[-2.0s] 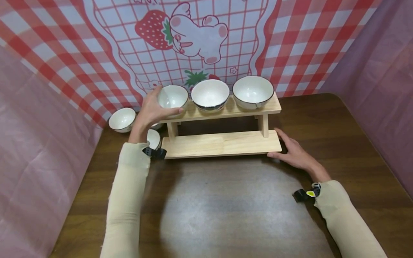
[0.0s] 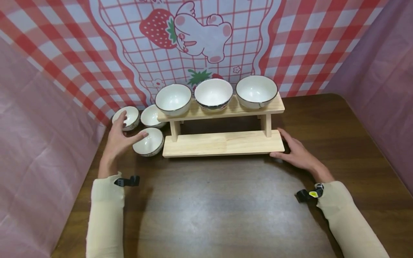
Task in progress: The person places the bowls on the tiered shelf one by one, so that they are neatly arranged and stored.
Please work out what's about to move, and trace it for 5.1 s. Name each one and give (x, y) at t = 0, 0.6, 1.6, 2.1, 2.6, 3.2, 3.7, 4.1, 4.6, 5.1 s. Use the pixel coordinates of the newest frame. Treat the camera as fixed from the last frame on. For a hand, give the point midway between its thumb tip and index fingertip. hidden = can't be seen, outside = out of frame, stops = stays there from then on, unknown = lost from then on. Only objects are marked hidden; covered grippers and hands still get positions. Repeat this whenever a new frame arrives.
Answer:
white bowl with dark rim: (148, 142) (148, 142) (150, 140) (150, 140) (150, 140) (146, 141) (142, 142) (144, 142) (152, 142) (163, 143)
left hand: (140, 121) (148, 133) (152, 139) (152, 140) (152, 140) (148, 140) (144, 140) (147, 140) (156, 141) (167, 141)

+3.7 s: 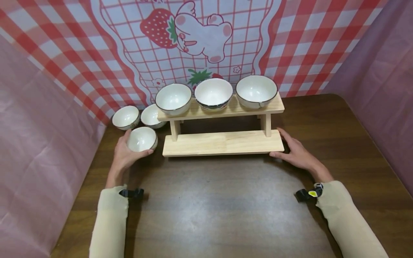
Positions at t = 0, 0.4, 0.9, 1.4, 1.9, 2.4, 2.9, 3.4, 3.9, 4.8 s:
white bowl with dark rim: (142, 140) (145, 141) (152, 141) (163, 142) (179, 143) (200, 141) (218, 141) (240, 140) (254, 140) (260, 136)
left hand: (144, 140) (147, 139) (156, 140) (167, 141) (183, 141) (203, 140) (221, 139) (242, 138) (255, 138) (261, 135)

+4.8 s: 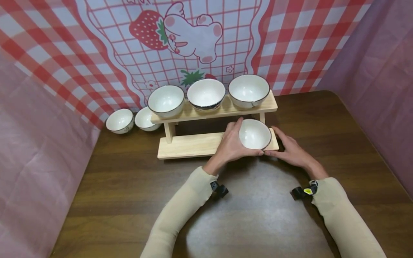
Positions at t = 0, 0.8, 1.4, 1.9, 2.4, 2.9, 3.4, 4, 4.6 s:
left hand: (255, 134) (255, 133) (246, 134) (226, 134) (195, 135) (164, 138) (130, 131) (116, 126) (112, 122)

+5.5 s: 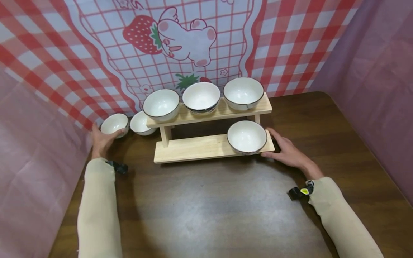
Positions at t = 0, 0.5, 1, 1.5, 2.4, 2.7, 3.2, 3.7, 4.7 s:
white bowl with dark rim: (115, 125) (116, 124) (116, 124) (117, 123) (116, 125) (115, 126) (110, 132) (111, 136) (134, 146)
left hand: (116, 124) (119, 125) (121, 124) (121, 123) (122, 126) (122, 127) (114, 132) (115, 137) (137, 146)

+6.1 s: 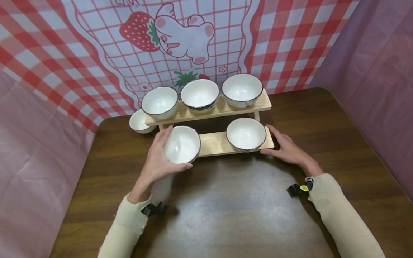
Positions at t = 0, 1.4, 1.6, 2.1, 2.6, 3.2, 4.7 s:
white bowl with dark rim: (182, 145) (207, 139) stops
left hand: (186, 145) (211, 139) (211, 138) (207, 137) (186, 140) (155, 138) (133, 120)

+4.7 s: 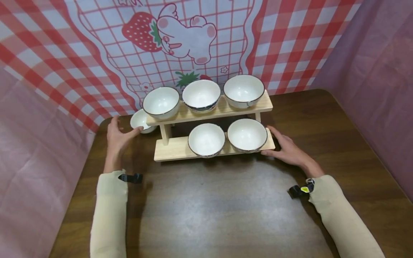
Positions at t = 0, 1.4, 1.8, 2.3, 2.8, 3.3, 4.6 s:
white bowl with dark rim: (143, 121) (144, 119) (146, 119) (146, 118) (144, 119) (140, 123) (134, 139)
left hand: (134, 120) (149, 118) (151, 118) (151, 119) (151, 120) (145, 124) (138, 138)

